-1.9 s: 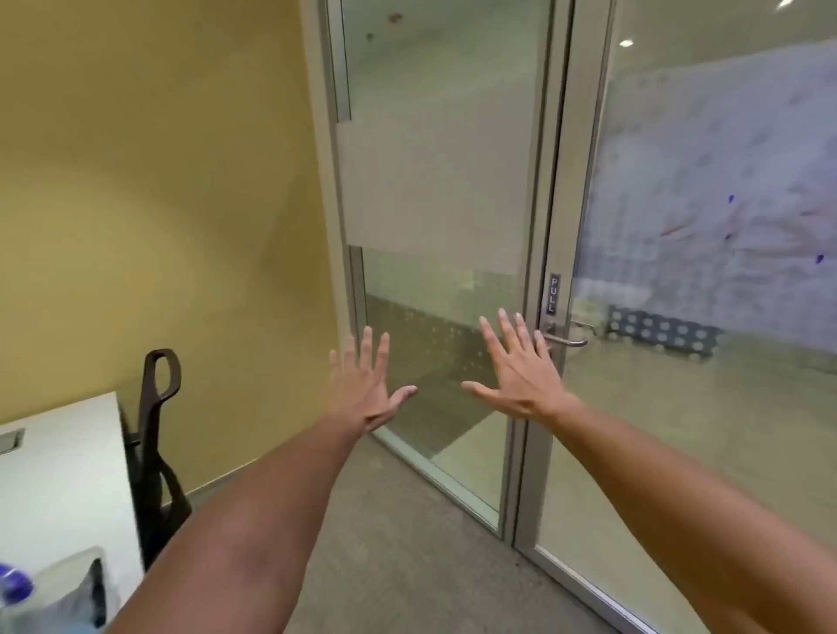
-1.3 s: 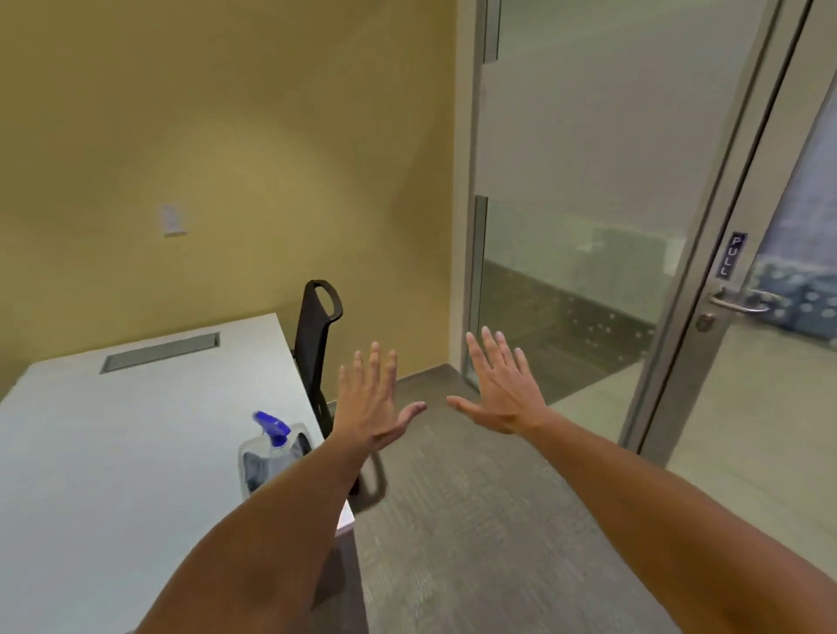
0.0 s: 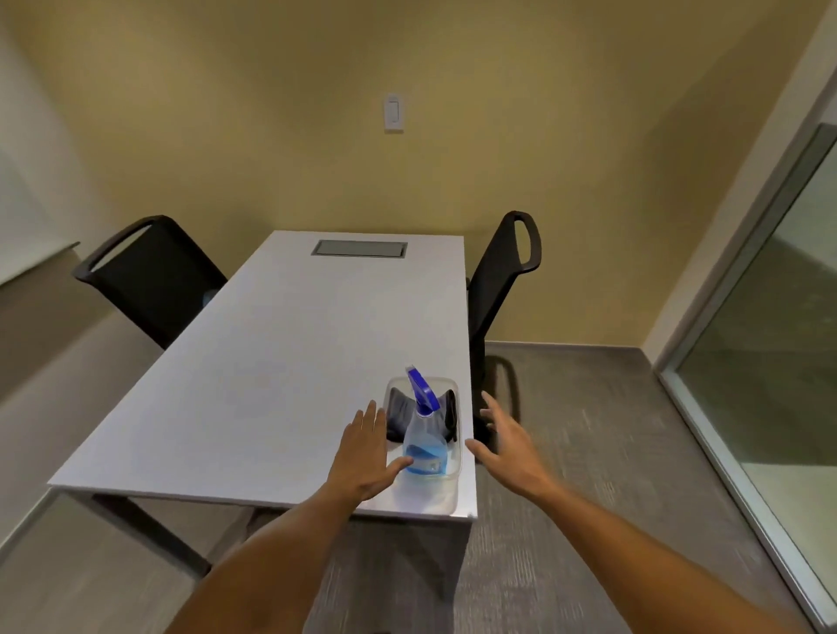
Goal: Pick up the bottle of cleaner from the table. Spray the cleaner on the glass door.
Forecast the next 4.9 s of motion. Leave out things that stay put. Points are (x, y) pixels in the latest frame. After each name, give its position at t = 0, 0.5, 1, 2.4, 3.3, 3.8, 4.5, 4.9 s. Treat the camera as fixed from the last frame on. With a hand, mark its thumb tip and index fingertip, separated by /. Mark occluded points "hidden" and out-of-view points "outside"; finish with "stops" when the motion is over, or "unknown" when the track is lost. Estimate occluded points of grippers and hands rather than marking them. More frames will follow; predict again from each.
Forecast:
spray bottle of blue cleaner: (425, 431) (420, 420) (416, 425) (713, 578) outside outside outside outside
left hand: (414, 451)/(380, 402) (402, 445)/(391, 402) (410, 454)/(400, 411) (594, 540)/(572, 441) outside outside outside outside
right hand: (465, 441)/(486, 391) (404, 432)/(432, 414) (405, 425)/(425, 418) (713, 468)/(709, 481) outside outside outside unknown

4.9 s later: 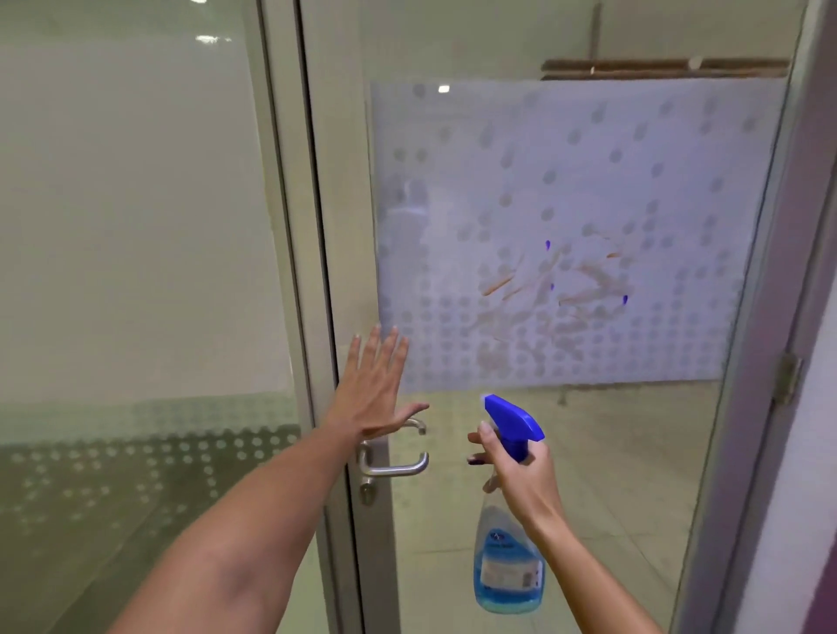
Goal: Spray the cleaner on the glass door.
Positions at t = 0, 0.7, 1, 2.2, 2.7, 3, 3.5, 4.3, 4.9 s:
spray bottle of blue cleaner: (507, 520) (428, 474) (435, 451) (471, 426) (510, 430) (530, 440) (557, 455) (537, 490) (545, 514)
left hand: (426, 400)/(402, 335) (410, 341)/(405, 281) (414, 319)/(409, 260) (421, 314)/(415, 254) (420, 314)/(414, 254) (421, 314)/(415, 255) (420, 316)/(415, 256) (433, 387)/(410, 327) (409, 461)/(376, 386)
right hand: (481, 424)/(482, 420) (431, 377)/(442, 410) (449, 362)/(449, 389) (497, 344)/(490, 375) (549, 353)/(537, 385) (584, 358)/(566, 386) (606, 382)/(599, 411) (553, 399)/(554, 418) (543, 416)/(542, 429)

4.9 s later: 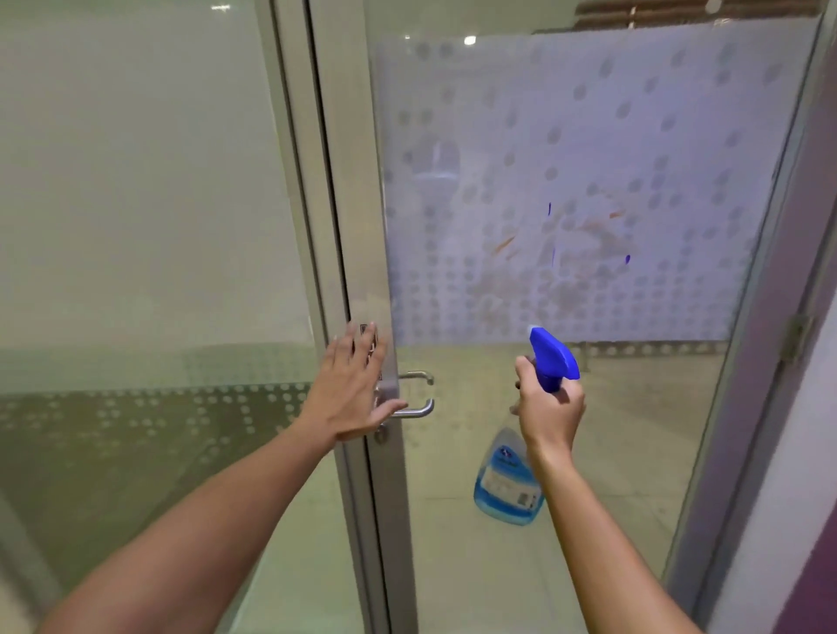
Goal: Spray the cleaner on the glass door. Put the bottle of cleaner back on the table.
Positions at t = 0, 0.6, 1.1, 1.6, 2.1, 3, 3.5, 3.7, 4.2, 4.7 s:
spray bottle of blue cleaner: (518, 442) (391, 524) outside outside outside hidden hidden hidden hidden hidden
left hand: (406, 398)/(379, 335) (289, 524)/(249, 444) outside/(42, 590) outside outside unknown
right hand: (522, 359)/(521, 371) (379, 432)/(375, 442) (167, 549)/(180, 569) outside outside unknown

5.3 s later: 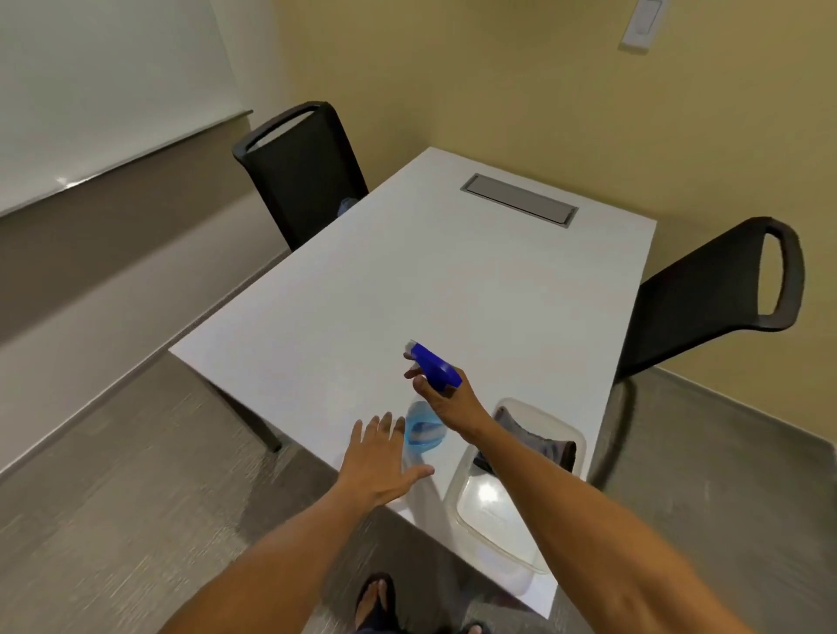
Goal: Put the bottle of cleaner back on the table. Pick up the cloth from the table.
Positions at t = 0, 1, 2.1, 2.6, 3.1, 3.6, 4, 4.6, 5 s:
gray cloth with black trim: (530, 444) (530, 444) (540, 457) (525, 458) (520, 463) (534, 443) (559, 441) (680, 513) (739, 589)
left hand: (437, 457)/(406, 410) (462, 481)/(436, 451) (531, 456)/(529, 442) (508, 455)/(502, 442) (523, 456)/(522, 423) (521, 428)/(516, 407) (538, 434)/(537, 409) (660, 502)/(683, 485) (724, 567)/(757, 567)
right hand: (414, 379)/(417, 364) (489, 437)/(517, 394) (544, 458)/(553, 423) (546, 470)/(546, 453) (548, 466)/(547, 449) (551, 459)/(559, 449) (594, 453)/(615, 412) (663, 554)/(674, 476) (725, 587)/(754, 530)

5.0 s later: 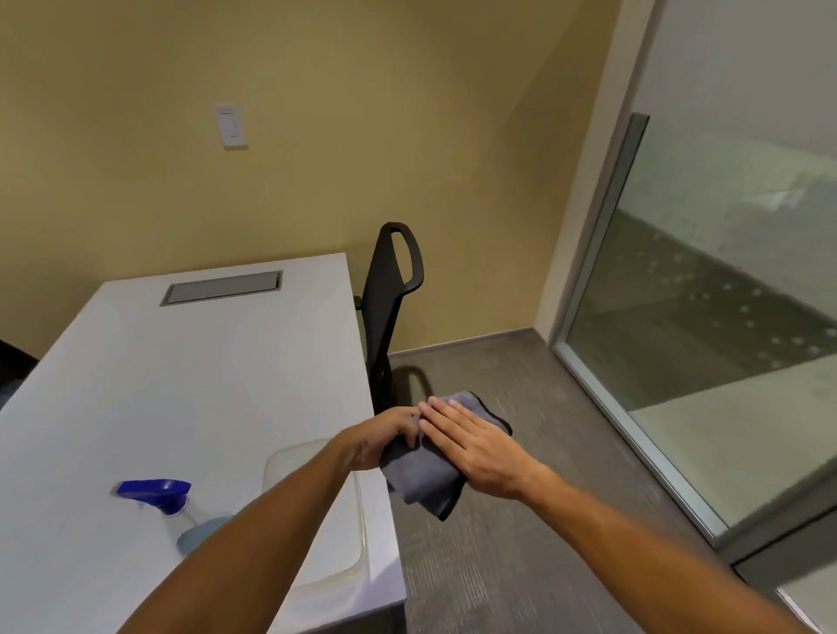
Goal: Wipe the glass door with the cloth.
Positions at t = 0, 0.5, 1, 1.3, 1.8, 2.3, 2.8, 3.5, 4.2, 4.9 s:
gray cloth with black trim: (442, 454) (522, 449) (672, 568) outside outside outside outside hidden hidden hidden
left hand: (421, 448)/(439, 433) (470, 414)/(473, 379) (583, 488)/(622, 454) (726, 551)/(773, 512) outside outside outside outside unknown
right hand: (443, 459)/(421, 413) (518, 447)/(508, 412) (671, 556)/(673, 532) outside outside outside outside unknown

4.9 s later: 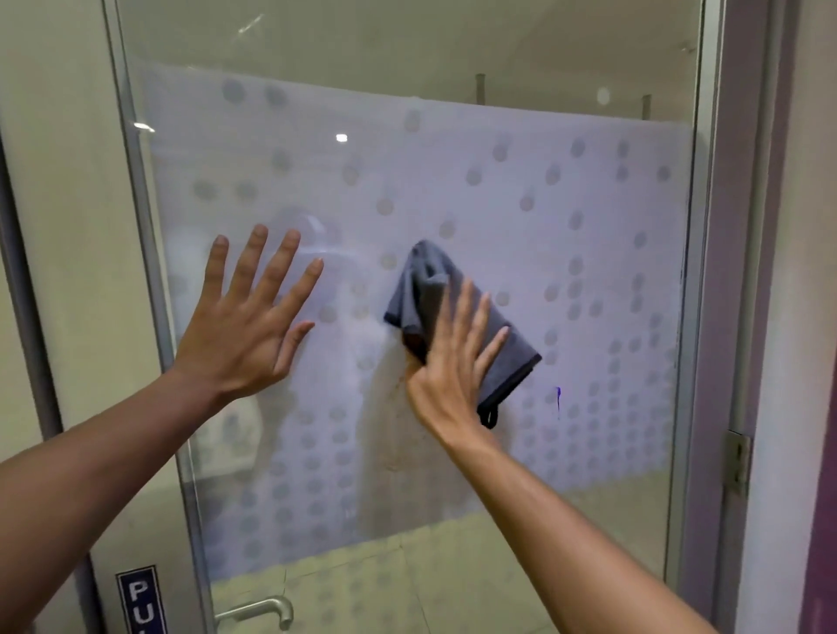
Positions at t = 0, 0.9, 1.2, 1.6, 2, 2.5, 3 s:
gray cloth with black trim: (458, 332) (555, 382) (610, 367) (620, 399) (517, 421) (331, 493) (416, 572)
right hand: (423, 359)/(457, 276) (575, 404)/(506, 383) (606, 405)/(577, 333) (586, 381)/(626, 386) (486, 401)/(540, 396) (316, 543)/(299, 453) (428, 615)/(380, 569)

